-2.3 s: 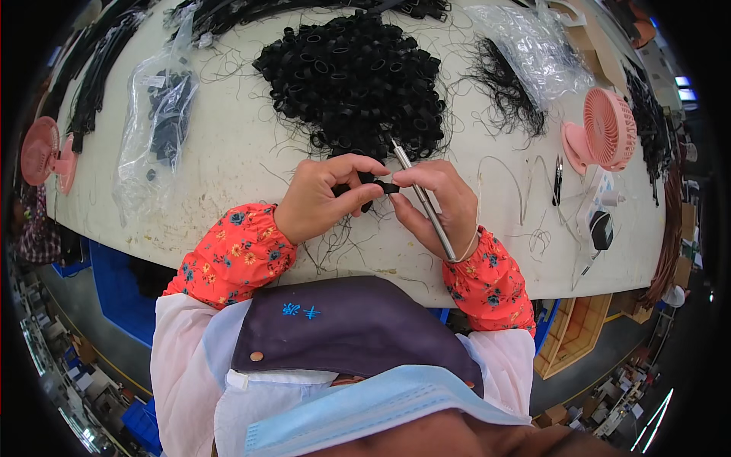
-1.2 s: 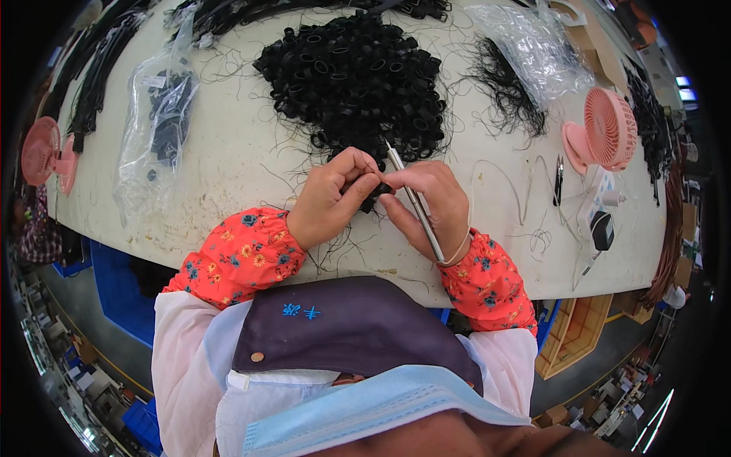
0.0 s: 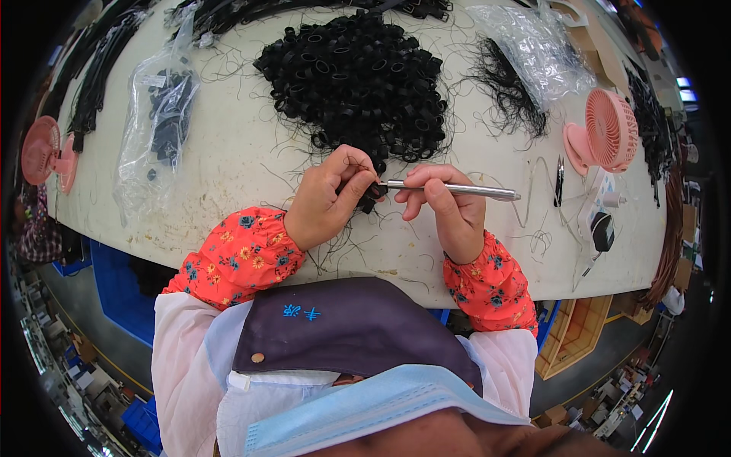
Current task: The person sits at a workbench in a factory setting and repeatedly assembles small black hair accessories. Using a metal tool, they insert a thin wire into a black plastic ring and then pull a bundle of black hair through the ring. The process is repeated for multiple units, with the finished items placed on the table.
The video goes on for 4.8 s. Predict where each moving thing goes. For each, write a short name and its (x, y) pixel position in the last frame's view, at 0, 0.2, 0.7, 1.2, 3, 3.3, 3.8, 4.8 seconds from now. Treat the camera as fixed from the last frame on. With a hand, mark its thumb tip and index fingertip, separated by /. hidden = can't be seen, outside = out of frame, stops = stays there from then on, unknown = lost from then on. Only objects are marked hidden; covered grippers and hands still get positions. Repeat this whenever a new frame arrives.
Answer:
silver pen-shaped metal tool: (450, 189) (450, 188) (419, 199) (415, 197) (403, 202) (411, 200) stops
small black ring: (379, 189) (378, 190) (388, 189) (386, 183) (366, 179) (374, 172) stops
right hand: (433, 184)/(409, 181) (432, 184)/(409, 181) (397, 195)/(400, 169) (401, 189)/(401, 170) (381, 195)/(388, 183) (384, 196)/(393, 176) (384, 194)/(393, 172) (387, 193)/(395, 169)

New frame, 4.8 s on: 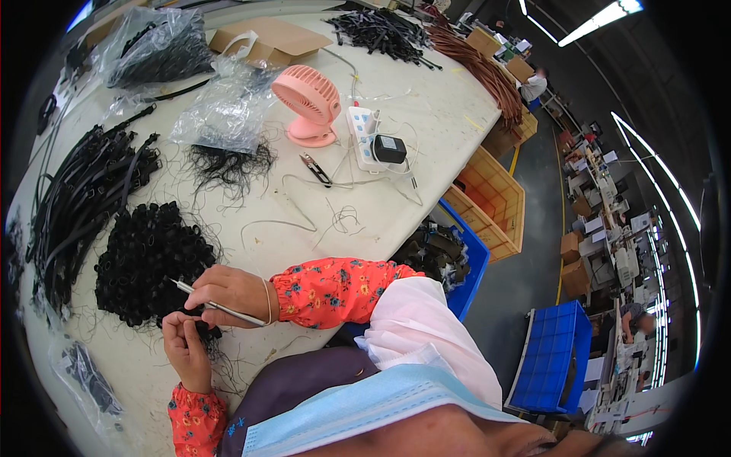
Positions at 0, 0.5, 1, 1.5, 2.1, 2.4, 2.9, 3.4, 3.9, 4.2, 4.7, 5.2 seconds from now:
silver pen-shaped metal tool: (219, 306) (222, 304) (228, 273) (226, 283) (225, 286) (227, 313) (231, 300) (232, 288) (229, 281) (228, 276) (229, 273) (229, 292)
small black ring: (194, 311) (202, 325) (206, 323) (208, 322) (208, 321) (208, 322) (206, 308) (206, 308) (195, 310) (200, 311) (202, 310) (207, 305)
left hand: (188, 320)/(189, 319) (189, 322)/(191, 320) (194, 319)/(195, 318) (197, 319)/(196, 317) (197, 320)/(195, 318) (198, 318)/(196, 316) (211, 317)/(214, 314) (211, 319)/(210, 323) (200, 317)/(195, 318) (202, 318)/(198, 320) (205, 320)/(201, 320) (210, 324)/(203, 312)
right hand: (206, 320)/(194, 304) (208, 317)/(194, 302) (216, 283)/(208, 293) (215, 295)/(208, 304) (214, 300)/(206, 305) (217, 321)/(198, 310) (214, 308)/(200, 292) (215, 310)/(201, 288) (213, 292)/(201, 285) (214, 286)/(207, 294) (215, 285)/(206, 289) (216, 312)/(202, 296)

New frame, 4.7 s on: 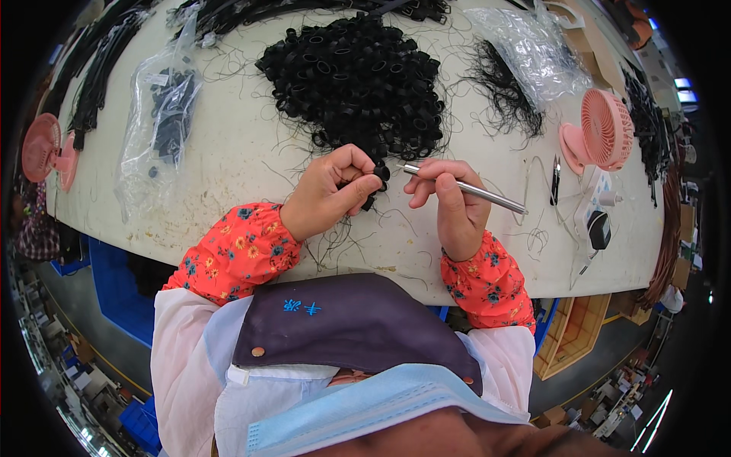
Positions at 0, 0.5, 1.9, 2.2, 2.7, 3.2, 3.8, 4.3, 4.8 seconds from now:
silver pen-shaped metal tool: (464, 186) (432, 193) (416, 195) (421, 196) (436, 191) (427, 203) (421, 194) stops
small black ring: (382, 173) (397, 177) (381, 187) (386, 183) (393, 181) (390, 185) (373, 177) stops
left hand: (375, 183)/(369, 178) (372, 189)/(379, 174) (372, 170)/(373, 177) (378, 179)/(377, 180) (385, 189)/(389, 180) (373, 186)/(374, 172) (362, 184)/(361, 169) (357, 180)/(353, 171) (357, 175)/(353, 170)
right hand: (440, 179)/(421, 168) (396, 190)/(403, 165) (384, 197)/(392, 167) (390, 192)/(397, 168) (398, 188)/(413, 166) (395, 194)/(405, 176) (389, 192)/(398, 171) (386, 190)/(395, 173) (395, 182)/(396, 168)

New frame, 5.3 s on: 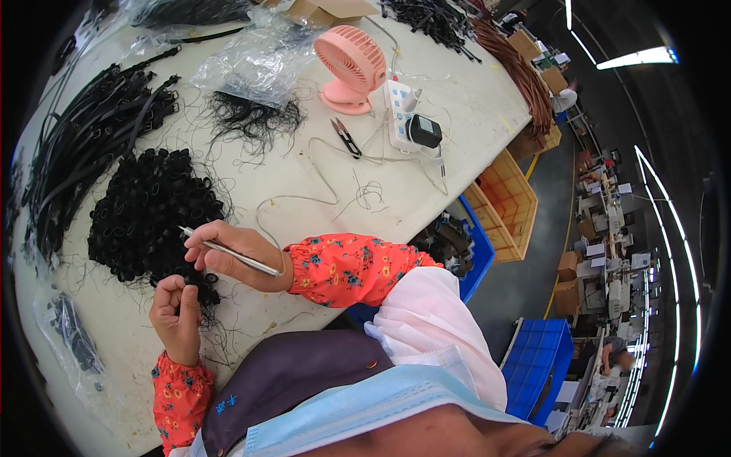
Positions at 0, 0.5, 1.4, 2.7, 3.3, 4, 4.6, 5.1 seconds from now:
silver pen-shaped metal tool: (232, 254) (233, 251) (246, 229) (247, 229) (232, 287) (233, 250) (235, 263) (233, 267)
small black ring: hidden hidden hidden hidden hidden (211, 253) (204, 268) (204, 272)
handful of black rings: hidden hidden hidden hidden (151, 304) (155, 310) (186, 312) hidden
left hand: (188, 284)/(184, 281) (188, 284)/(184, 281) (192, 279)/(190, 277) (170, 274)/(171, 277) (136, 279)/(149, 275) (137, 276)/(147, 269) (177, 274)/(185, 261) (185, 275)/(196, 275)
right hand: (209, 258)/(194, 245) (212, 256)/(195, 241) (223, 239)/(208, 244) (222, 237)/(209, 242) (228, 282)/(219, 288) (224, 249)/(208, 245) (217, 266)/(202, 262) (219, 268)/(199, 265)

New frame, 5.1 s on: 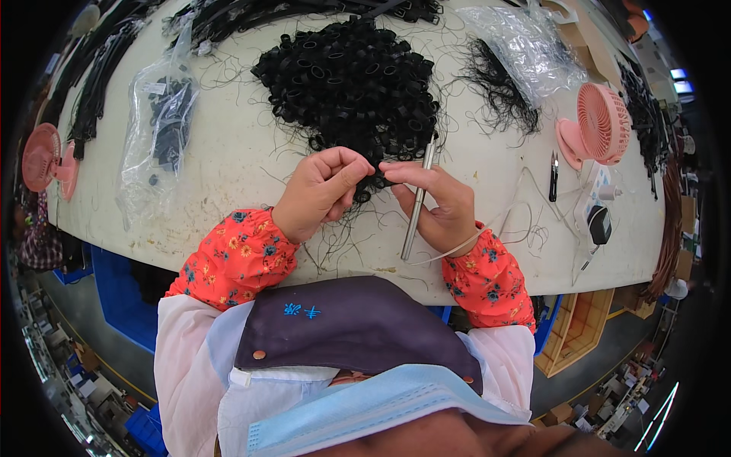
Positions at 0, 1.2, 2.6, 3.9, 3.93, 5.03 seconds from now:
silver pen-shaped metal tool: (418, 200) (420, 203) (413, 206) (446, 194) (446, 194) (420, 209)
small black ring: (386, 179) (385, 187) (381, 190) (371, 190) (371, 190) (384, 191)
left hand: (361, 164)/(367, 172) (373, 186)/(377, 188) (373, 184)/(374, 181) (366, 177)/(364, 176) (366, 177)/(364, 175) (374, 185)/(376, 181)
right hand: (400, 187)/(392, 171) (392, 193)/(397, 176) (388, 198)/(390, 184) (421, 190)/(396, 184) (420, 190)/(396, 184) (397, 196)/(397, 177)

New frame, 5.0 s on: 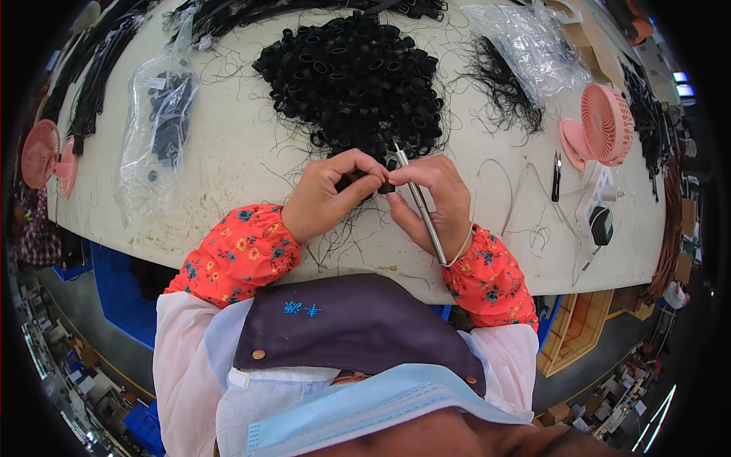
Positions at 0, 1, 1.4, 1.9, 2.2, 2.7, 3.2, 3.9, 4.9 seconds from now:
silver pen-shaped metal tool: (423, 207) (450, 187) (452, 190) (434, 188) (432, 192) (462, 185) (452, 189) (439, 192) (425, 205)
left hand: (377, 182)/(378, 178) (370, 176)/(369, 177) (368, 175)/(367, 175) (376, 182)/(378, 171) (374, 177)/(375, 176) (363, 162)/(365, 164) (365, 166)/(366, 166) (370, 175)/(371, 171) (380, 186)/(381, 188)
right hand: (399, 193)/(400, 175) (424, 184)/(402, 181) (416, 185)/(403, 176) (398, 185)/(405, 156) (404, 179)/(405, 157) (433, 176)/(414, 168) (420, 181)/(402, 176) (409, 179)/(405, 163) (397, 188)/(402, 178)

